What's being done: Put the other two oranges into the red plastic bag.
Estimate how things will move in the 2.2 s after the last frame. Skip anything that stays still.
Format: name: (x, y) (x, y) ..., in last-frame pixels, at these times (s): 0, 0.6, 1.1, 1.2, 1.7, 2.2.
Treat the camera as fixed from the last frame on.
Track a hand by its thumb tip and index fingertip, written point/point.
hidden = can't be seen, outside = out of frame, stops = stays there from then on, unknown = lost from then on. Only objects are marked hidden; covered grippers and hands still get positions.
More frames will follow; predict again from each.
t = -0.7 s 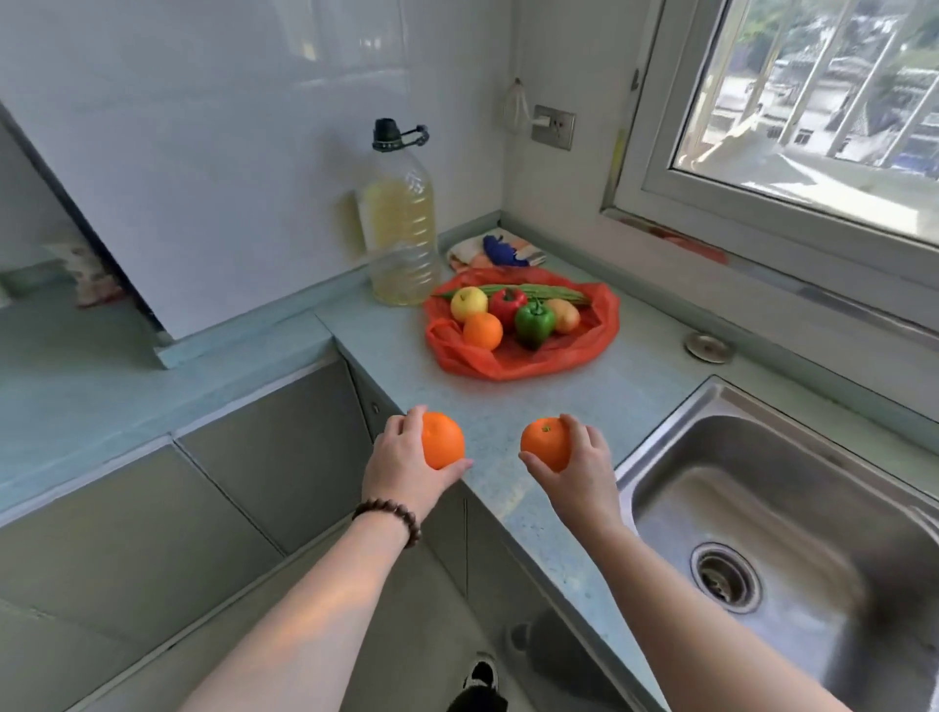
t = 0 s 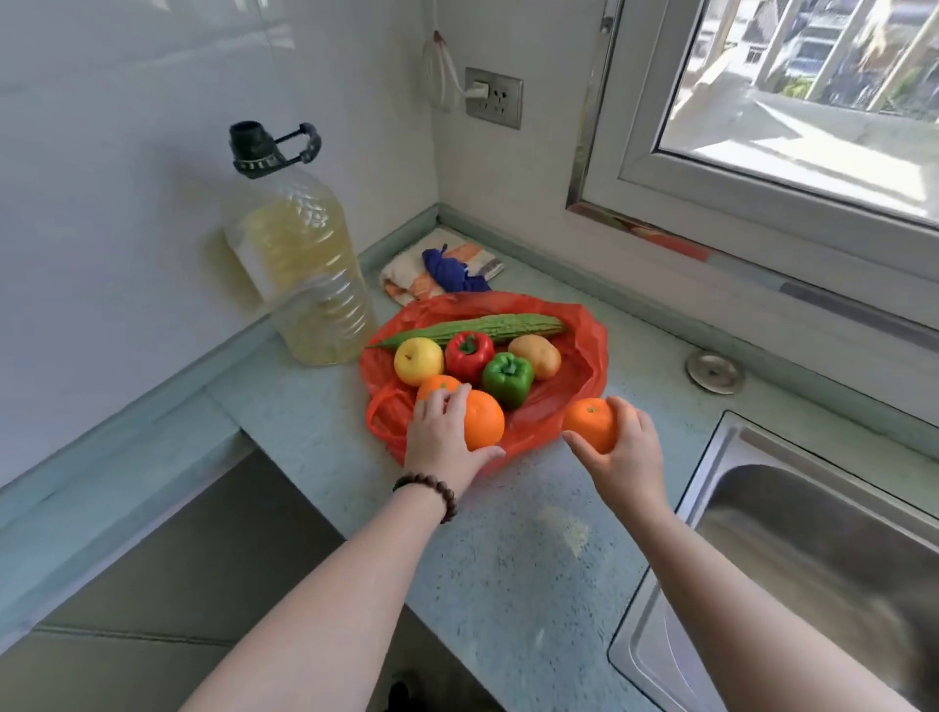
orange: (480, 420) (494, 400) (478, 379) stops
orange: (591, 424) (547, 365) (527, 374) stops
left hand: (505, 446)/(466, 381) (508, 431)/(490, 375) (495, 408)/(441, 350) (483, 403)/(407, 362) (487, 391)/(415, 354) (476, 385)/(435, 344)
right hand: (565, 430)/(604, 396) (531, 381)/(567, 348) (512, 397)/(563, 355) (501, 401)/(561, 362) (495, 382)/(546, 361) (507, 380)/(541, 354)

